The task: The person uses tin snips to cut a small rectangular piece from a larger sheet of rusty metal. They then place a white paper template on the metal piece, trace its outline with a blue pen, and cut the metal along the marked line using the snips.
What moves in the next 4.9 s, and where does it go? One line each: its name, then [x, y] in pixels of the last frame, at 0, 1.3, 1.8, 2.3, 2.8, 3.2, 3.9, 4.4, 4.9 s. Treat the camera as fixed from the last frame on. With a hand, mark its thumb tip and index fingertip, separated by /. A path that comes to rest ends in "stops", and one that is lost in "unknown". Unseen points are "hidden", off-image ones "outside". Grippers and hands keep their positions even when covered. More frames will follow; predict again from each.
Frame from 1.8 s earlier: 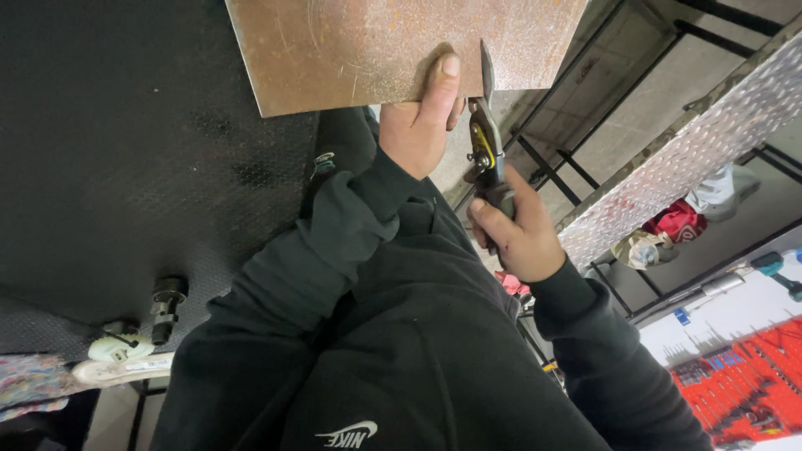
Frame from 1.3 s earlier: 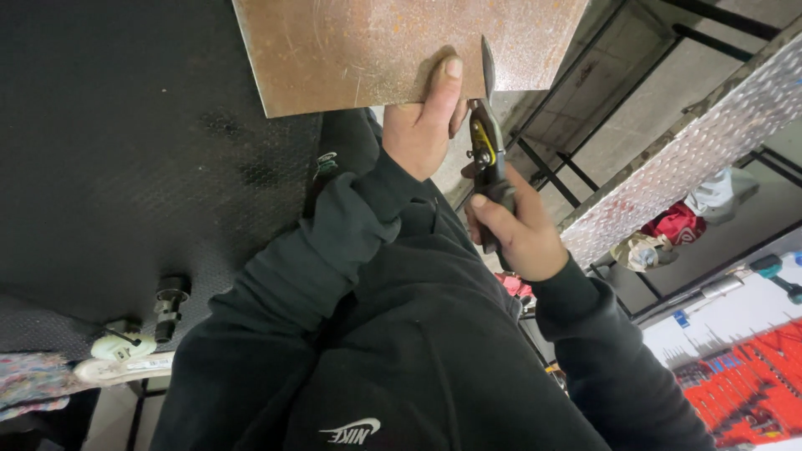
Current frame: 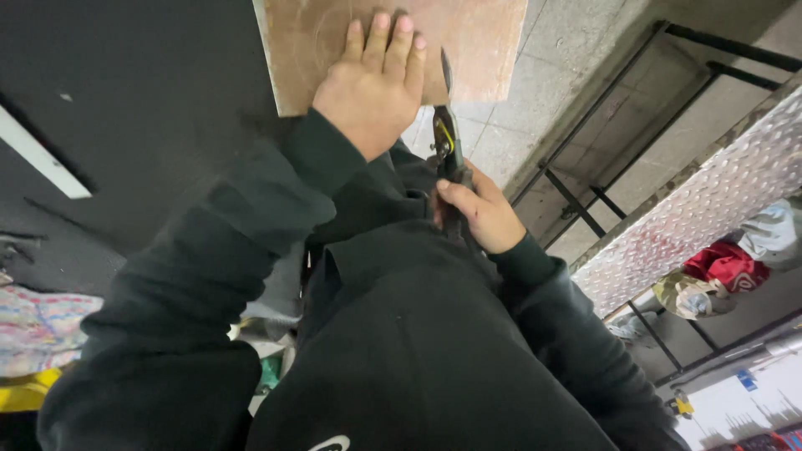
black and yellow tin snips: [447, 148] [463, 141] [461, 140] [463, 135] [462, 131] [461, 133] [457, 123] [450, 119] [451, 110]
long rusty metal sheet: [376, 44] [377, 42] [376, 40] [377, 32] [377, 28] [375, 31] [373, 21] [366, 25] [367, 15]
left hand: [407, 78]/[413, 35] [409, 78]/[415, 39] [410, 80]/[415, 39] [409, 79]/[416, 37] [410, 82]/[415, 40] [411, 78]/[415, 41] [411, 79]/[416, 40] [385, 49]/outside [389, 61]/outside
right hand: [444, 181]/[438, 178] [463, 181]/[457, 184] [455, 183]/[449, 176] [459, 173]/[454, 172] [460, 168]/[453, 164] [452, 175]/[450, 170] [450, 157]/[444, 156] [443, 152]/[440, 149] [443, 144]/[431, 139]

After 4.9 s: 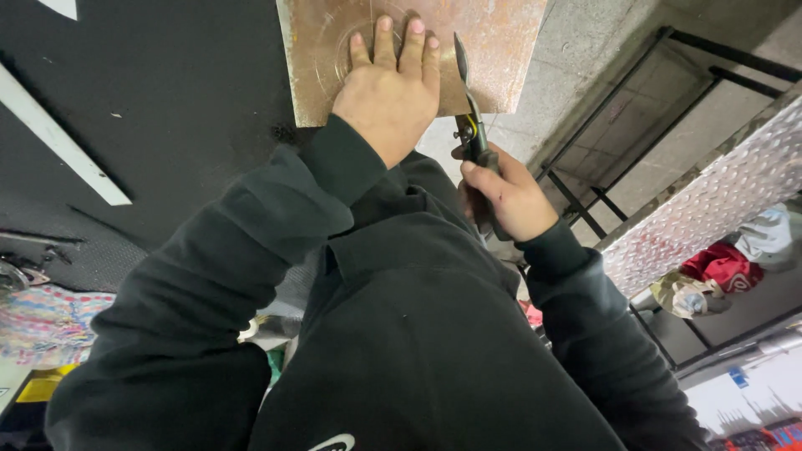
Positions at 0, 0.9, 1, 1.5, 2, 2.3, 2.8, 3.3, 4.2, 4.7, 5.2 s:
black and yellow tin snips: [474, 135] [474, 128] [472, 128] [472, 127] [471, 122] [469, 122] [472, 120] [468, 109] [471, 101] [475, 143] [471, 146]
long rusty metal sheet: [399, 48] [398, 35] [396, 35] [398, 34] [397, 28] [398, 26] [399, 19] [392, 11] [389, 5] [404, 46] [410, 51]
left hand: [417, 88]/[427, 33] [418, 87]/[428, 41] [419, 87]/[429, 41] [418, 93]/[431, 46] [420, 96]/[430, 46] [421, 94]/[430, 47] [422, 105]/[431, 51] [420, 99]/[430, 46] [421, 89]/[425, 43] [424, 149]/[434, 116] [410, 160]/[422, 78]
right hand: [467, 166]/[453, 160] [467, 159]/[459, 156] [465, 157]/[458, 155] [464, 154]/[457, 149] [461, 149]/[459, 146] [457, 148]/[456, 143] [460, 145]/[456, 138] [456, 138]/[458, 134] [461, 119]/[454, 124] [471, 179]/[468, 192] [466, 174]/[464, 179]

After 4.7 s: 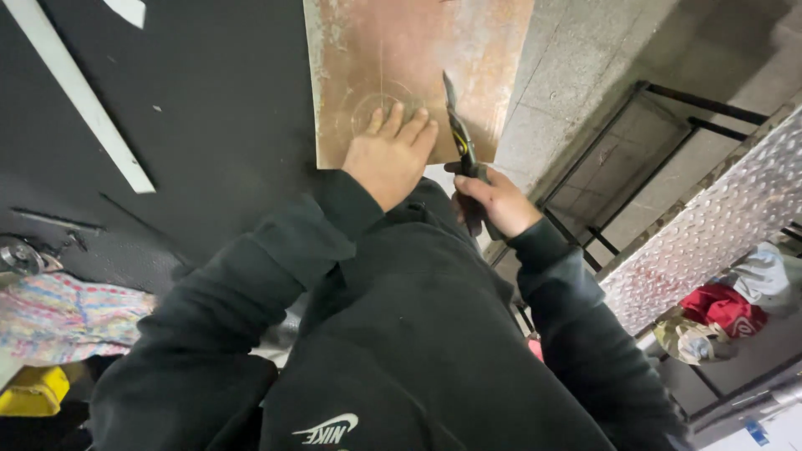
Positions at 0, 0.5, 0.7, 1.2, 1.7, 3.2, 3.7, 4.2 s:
long rusty metal sheet: [401, 63] [406, 68] [407, 66] [406, 52] [401, 60] [398, 50] [394, 45] [393, 44]
left hand: [418, 152]/[426, 122] [406, 165]/[416, 90] [403, 162]/[411, 91] [399, 151]/[408, 93] [403, 156]/[411, 96] [398, 147]/[415, 103] [396, 140]/[415, 99] [396, 140]/[418, 102]
right hand: [460, 179]/[458, 193] [455, 178]/[455, 186] [455, 179]/[452, 191] [455, 167]/[450, 194] [446, 175]/[440, 169] [447, 167]/[444, 167] [441, 165]/[442, 167] [435, 157]/[435, 158]

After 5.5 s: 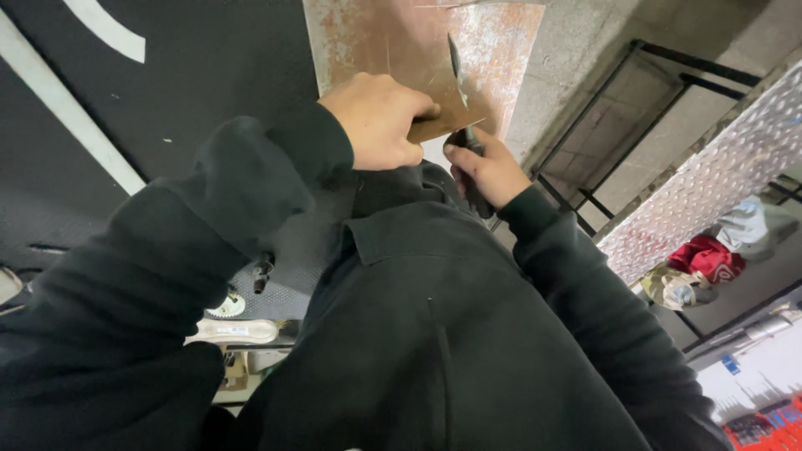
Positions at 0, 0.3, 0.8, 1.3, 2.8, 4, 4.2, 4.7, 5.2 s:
black and yellow tin snips: [466, 140] [470, 144] [469, 150] [461, 116] [456, 157] [464, 165] [464, 166] [458, 166] [444, 40]
long rusty metal sheet: [399, 44] [397, 41] [394, 49] [383, 41] [368, 44] [377, 42] [376, 40] [375, 45] [363, 57]
left hand: [411, 148]/[431, 105] [416, 159]/[435, 116] [421, 170]/[442, 125] [433, 180]/[437, 121] [436, 163]/[436, 131] [441, 165]/[441, 130] [440, 167]/[443, 132] stops
right hand: [450, 150]/[451, 154] [452, 158]/[459, 162] [453, 157]/[455, 159] [454, 161]/[447, 133] [443, 142]/[437, 120] [448, 122]/[441, 103] [450, 122]/[441, 119] [445, 117]/[438, 123] [441, 115]/[431, 117]

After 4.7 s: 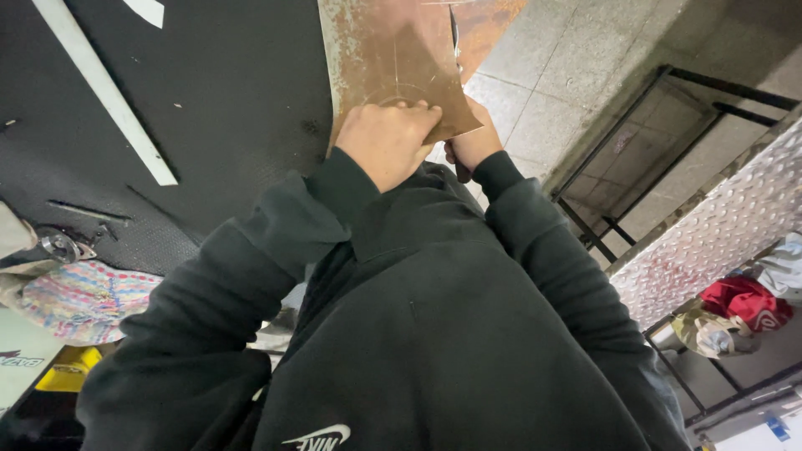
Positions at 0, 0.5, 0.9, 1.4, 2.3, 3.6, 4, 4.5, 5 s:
black and yellow tin snips: [456, 158] [448, 33] [506, 126] [674, 126] outside outside outside outside hidden
long rusty metal sheet: [391, 53] [392, 54] [387, 42] outside stops
left hand: [430, 146]/[434, 113] [432, 149]/[439, 116] [412, 142]/[424, 111] [383, 191]/[340, 160] [466, 59]/[438, 55] outside outside outside unknown
right hand: [445, 107]/[438, 114] [442, 107]/[433, 110] [505, 163]/[515, 135] [675, 147]/[663, 122] outside outside outside outside unknown

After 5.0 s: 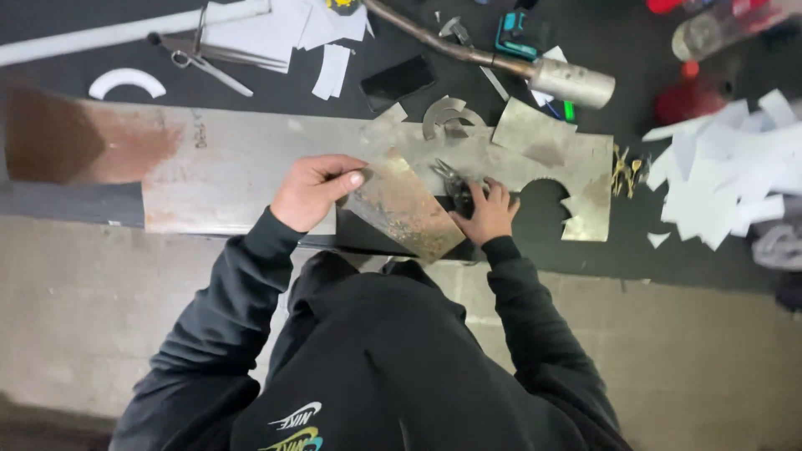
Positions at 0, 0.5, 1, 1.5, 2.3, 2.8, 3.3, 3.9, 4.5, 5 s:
black and yellow tin snips: [457, 190] [450, 240] stops
small rectangular rusty metal piece: [403, 209] [418, 186] [410, 196] [409, 192] [378, 130] [377, 114] [377, 118] [394, 214] [389, 179] [394, 197]
left hand: [358, 180]/[365, 173] [381, 165]/[378, 116] [401, 173]/[399, 149] [406, 172]/[406, 142] [359, 99]/[353, 64] [359, 80]/[345, 37] [358, 84]/[347, 43] [345, 242]/[370, 200] [369, 210]/[373, 203] [379, 228]/[384, 221]
right hand: [455, 217]/[474, 183] [440, 155]/[421, 152] [454, 152]/[435, 152] [456, 139]/[436, 143] [426, 175]/[418, 185] [412, 173]/[397, 183] [410, 180]/[398, 191] [429, 215]/[406, 219] [438, 212]/[429, 225] [416, 219]/[415, 218]

